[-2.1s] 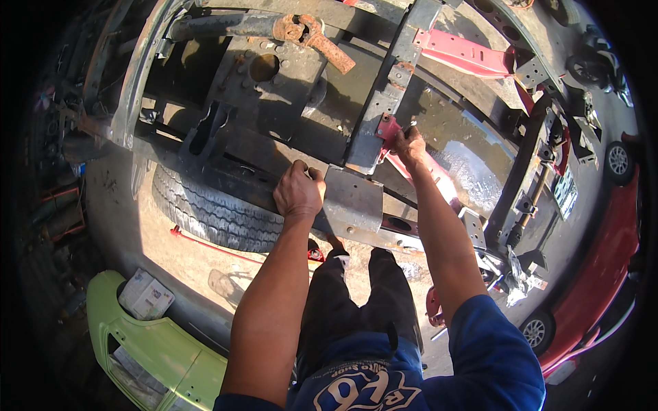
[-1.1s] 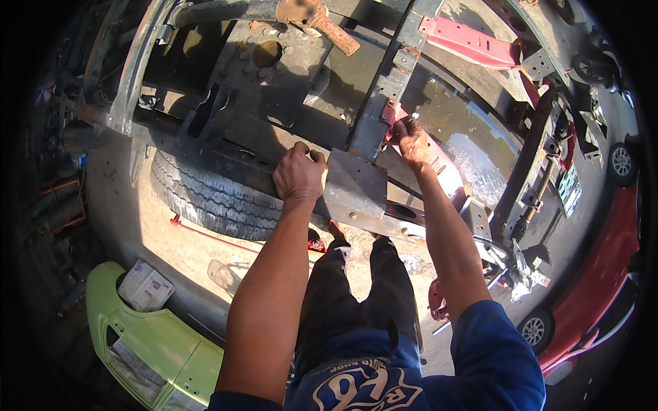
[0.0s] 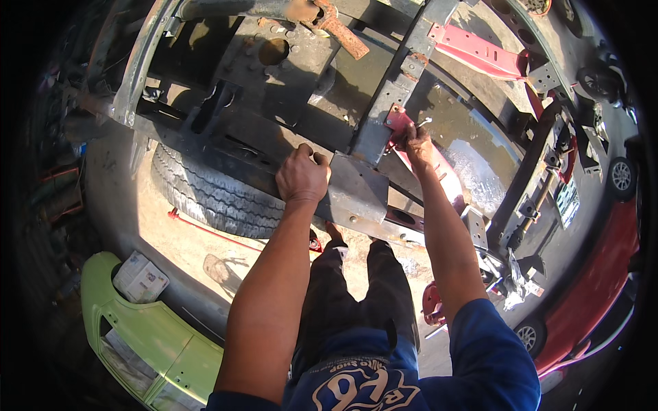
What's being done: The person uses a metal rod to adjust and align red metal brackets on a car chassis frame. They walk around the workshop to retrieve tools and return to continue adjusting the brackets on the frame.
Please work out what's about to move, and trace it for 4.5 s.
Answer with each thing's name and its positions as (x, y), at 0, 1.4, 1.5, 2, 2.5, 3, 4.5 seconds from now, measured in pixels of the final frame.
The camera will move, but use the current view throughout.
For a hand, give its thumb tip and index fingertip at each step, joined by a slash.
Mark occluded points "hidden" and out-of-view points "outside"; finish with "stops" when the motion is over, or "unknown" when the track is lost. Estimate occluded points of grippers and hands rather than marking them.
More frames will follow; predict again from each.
silver metal wrench: (423, 124) (410, 175) (422, 155) (390, 172) (398, 153) (403, 153) (407, 156)
right hand: (408, 123)/(404, 130) (402, 164)/(399, 160) (415, 151)/(411, 146) (386, 162)/(384, 159) (390, 148)/(387, 158) (389, 148)/(386, 151) (401, 153)/(400, 152)

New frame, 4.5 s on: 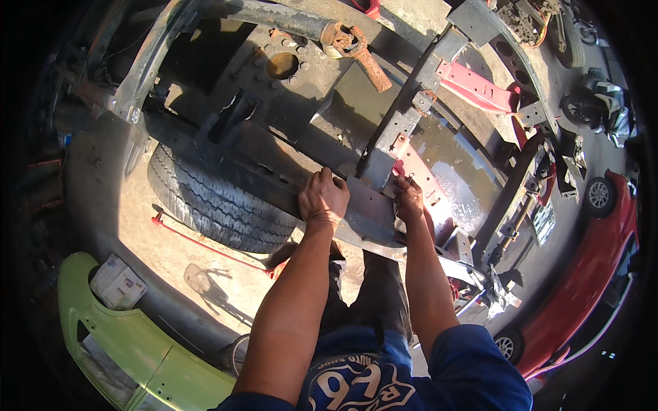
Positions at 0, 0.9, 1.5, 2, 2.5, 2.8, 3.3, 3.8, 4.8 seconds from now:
silver metal wrench: (405, 181) (370, 39) (413, 165) (401, 158) (398, 160) (399, 173) (404, 167) (409, 160) (408, 153)
left hand: (335, 178)/(328, 179) (330, 185)/(326, 188) (333, 176)/(326, 175) (333, 174)/(325, 174) (330, 174)/(324, 176) (333, 174)/(327, 175) (335, 173)/(329, 173) (332, 172)/(324, 172) (326, 170)/(316, 169)
right hand: (400, 178)/(399, 176) (367, 46)/(373, 45) (415, 170)/(412, 163) (400, 161)/(401, 160) (398, 162)/(398, 165) (399, 167)/(398, 163) (401, 164)/(403, 160) (410, 163)/(410, 158) (450, 148)/(439, 145)

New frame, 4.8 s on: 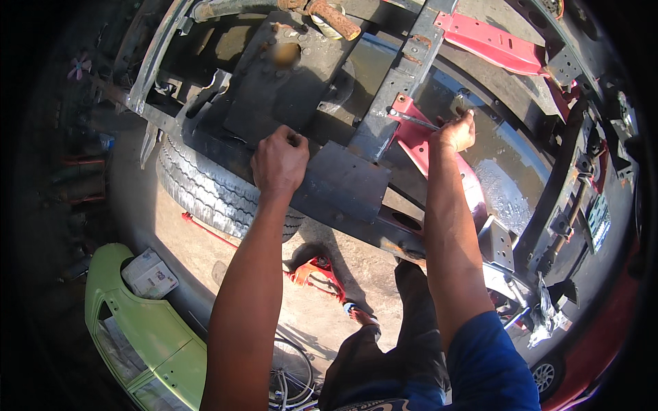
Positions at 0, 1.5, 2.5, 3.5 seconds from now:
silver metal wrench: (419, 122) (408, 135) (425, 148) (412, 96)
left hand: (299, 136)/(292, 138) (308, 142)/(302, 146) (312, 150)/(307, 153) (313, 151)/(307, 153)
right hand: (471, 111)/(457, 109) (409, 142)/(403, 144) (443, 150)/(440, 153) (427, 78)/(435, 80)

